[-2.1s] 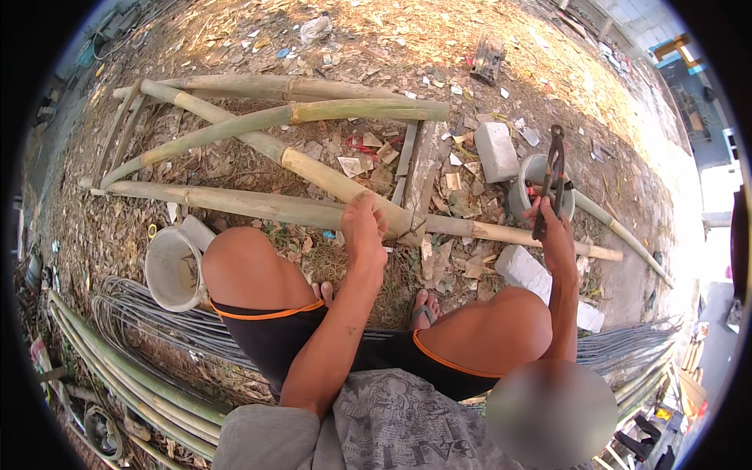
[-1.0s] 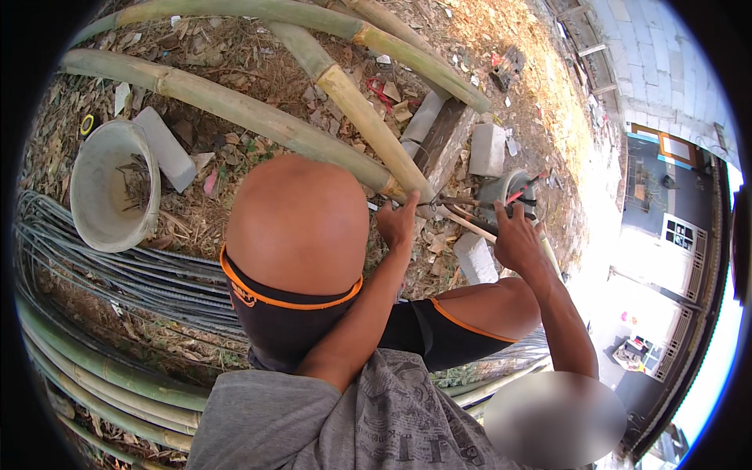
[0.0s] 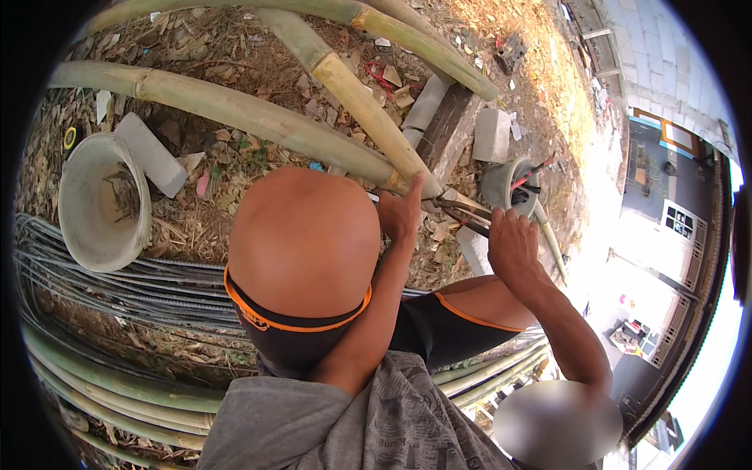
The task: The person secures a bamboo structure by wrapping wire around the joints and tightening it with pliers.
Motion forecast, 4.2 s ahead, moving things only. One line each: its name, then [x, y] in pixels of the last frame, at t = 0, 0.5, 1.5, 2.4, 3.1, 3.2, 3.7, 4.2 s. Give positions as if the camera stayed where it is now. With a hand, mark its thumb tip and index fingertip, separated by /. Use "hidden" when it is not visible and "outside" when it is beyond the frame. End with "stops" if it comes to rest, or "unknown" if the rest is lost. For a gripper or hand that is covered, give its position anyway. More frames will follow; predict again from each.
long-handled metal pliers: [465, 213] [458, 214] [463, 229] [468, 227] [459, 230] [462, 228] [471, 213] [470, 213]
left hand: [423, 176]/[395, 186] [421, 178]/[391, 182] [421, 175]/[381, 180] stops
right hand: [499, 227]/[501, 216] [493, 222]/[495, 213] [480, 266]/[488, 235] [483, 236]/[487, 242] [465, 259]/[473, 261] [473, 264]/[480, 237] [496, 230]/[507, 220] [491, 231]/[502, 227]

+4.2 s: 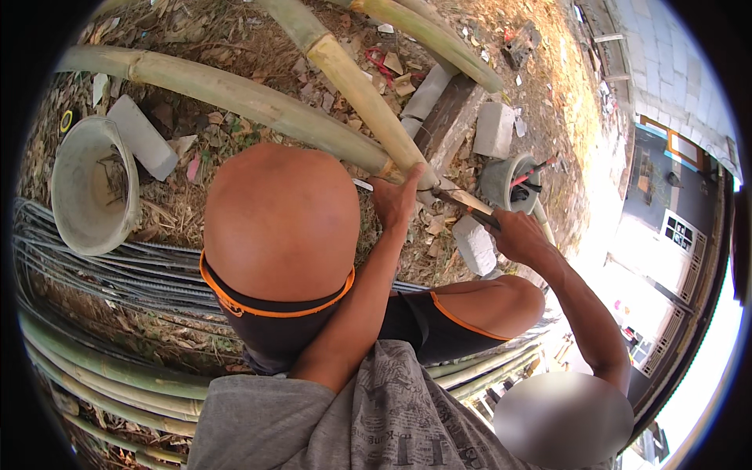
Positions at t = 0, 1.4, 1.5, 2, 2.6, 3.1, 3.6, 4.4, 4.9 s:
right hand: [488, 228]/[500, 225] [504, 235]/[506, 231] [508, 234]/[505, 226] [484, 225]/[511, 240] [512, 216]/[504, 185] [492, 227]/[509, 243] [490, 248]/[503, 245] [491, 225]/[507, 240] [492, 244]/[482, 232]

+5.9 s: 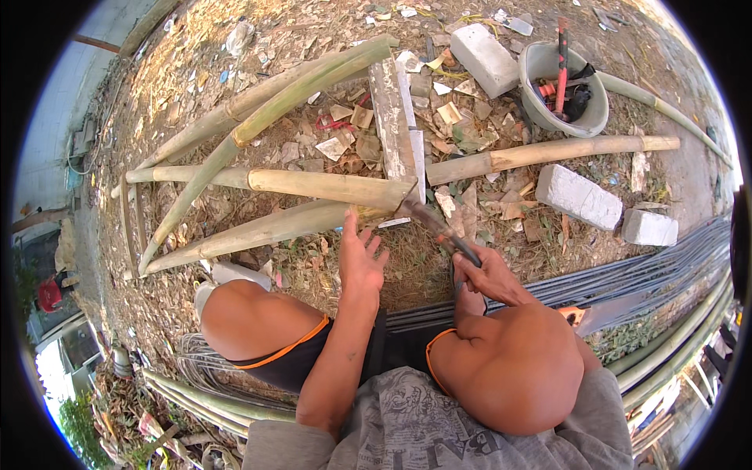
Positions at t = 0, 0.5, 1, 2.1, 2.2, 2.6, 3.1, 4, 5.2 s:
long-handled metal pliers: [442, 233] [441, 246] [450, 231] [434, 236] [449, 219] [439, 233] [434, 234] [529, 232] [529, 232]
left hand: [348, 211]/[353, 225] [373, 222]/[371, 222] [367, 217]/[357, 213] [398, 242]/[379, 238] [403, 235]/[384, 236] [395, 222]/[401, 228] [373, 219]/[377, 226] [374, 236]/[363, 240] [453, 202]/[456, 211]
right hand: [456, 259]/[450, 248] [449, 267]/[447, 249] [452, 256]/[451, 230] [462, 261]/[458, 235] [472, 254]/[468, 230] [470, 258]/[470, 238] [464, 263]/[462, 245] [589, 277]/[594, 270] [524, 261]/[542, 240]

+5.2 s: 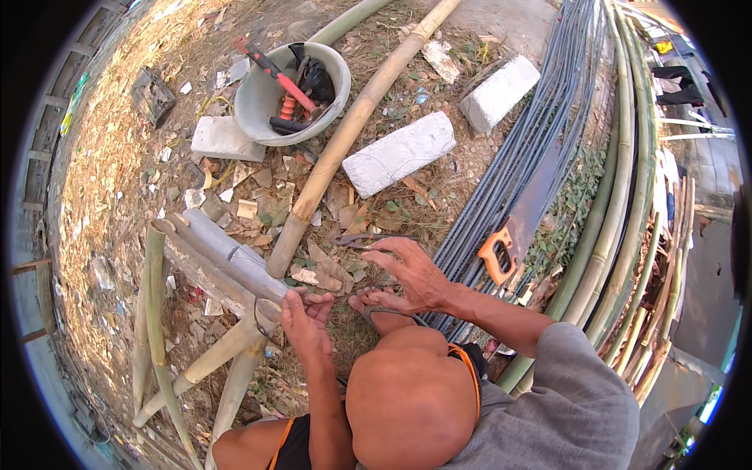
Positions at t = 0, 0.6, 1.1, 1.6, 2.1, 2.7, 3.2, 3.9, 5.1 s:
length of thin tie wire: hidden [386, 167] [382, 224] [341, 275] [349, 278] [322, 273] [300, 279] [249, 320] [250, 338]
left hand: [288, 293]/[302, 291] [244, 317]/[262, 313] [218, 349]/[232, 341] [215, 348]/[229, 337] [211, 351]/[222, 341] [171, 381]/[175, 369] [158, 386]/[168, 374] [176, 372]/[191, 363] [143, 456]/[145, 443]
right hand: [376, 283]/[372, 254] [476, 154]/[490, 168] [516, 132]/[505, 146] [436, 179]/[416, 193] [481, 169]/[462, 199] [516, 131]/[495, 137] [483, 136]/[491, 149] [308, 248]/[322, 233] [521, 85]/[511, 81]

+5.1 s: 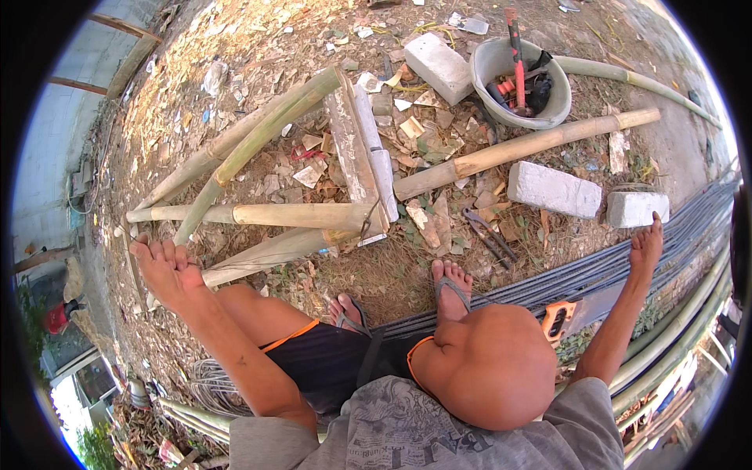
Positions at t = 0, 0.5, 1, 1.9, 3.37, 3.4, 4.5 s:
length of thin tie wire: [394, 221] [348, 194] [330, 146] [257, 159] [344, 192] [343, 192] [350, 142]
left hand: [132, 241]/[146, 230] [96, 256]/[96, 255] [78, 275]/[81, 271] [95, 273]/[100, 264] [106, 284]/[109, 277] [108, 282]/[111, 275] [61, 259]/[65, 251]
right hand: [658, 218]/[654, 210] [669, 233]/[669, 225] [668, 192]/[678, 194] [463, 76]/[444, 94] [525, 203]/[546, 145] [527, 202]/[545, 146] [653, 174]/[676, 156]

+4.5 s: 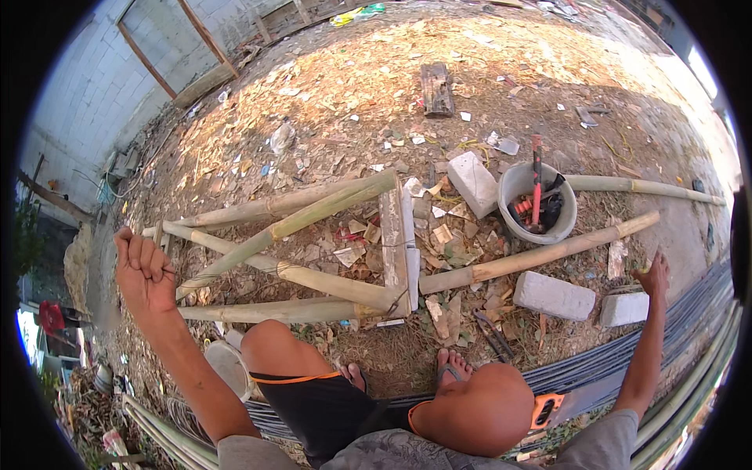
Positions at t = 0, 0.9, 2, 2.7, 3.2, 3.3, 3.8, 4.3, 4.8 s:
length of thin tie wire: [399, 244] [327, 201] [324, 196] [294, 200] [281, 254] [281, 254] [292, 282] [287, 286] [281, 284]
left hand: [117, 236]/[126, 233] [207, 248]/[231, 239] [208, 237]/[216, 228] [243, 220]/[254, 218] [239, 227]/[252, 219] [238, 226]/[249, 220] [230, 230]/[238, 227] [217, 231]/[225, 229] [211, 242]/[215, 240]
right hand: [640, 267]/[662, 246] [471, 53]/[454, 64] [463, 125]/[433, 144] [352, 164]/[350, 171] [327, 282]/[320, 270] [326, 279]/[325, 269] [333, 267]/[340, 268] [333, 273]/[343, 278] [333, 239]/[328, 251]

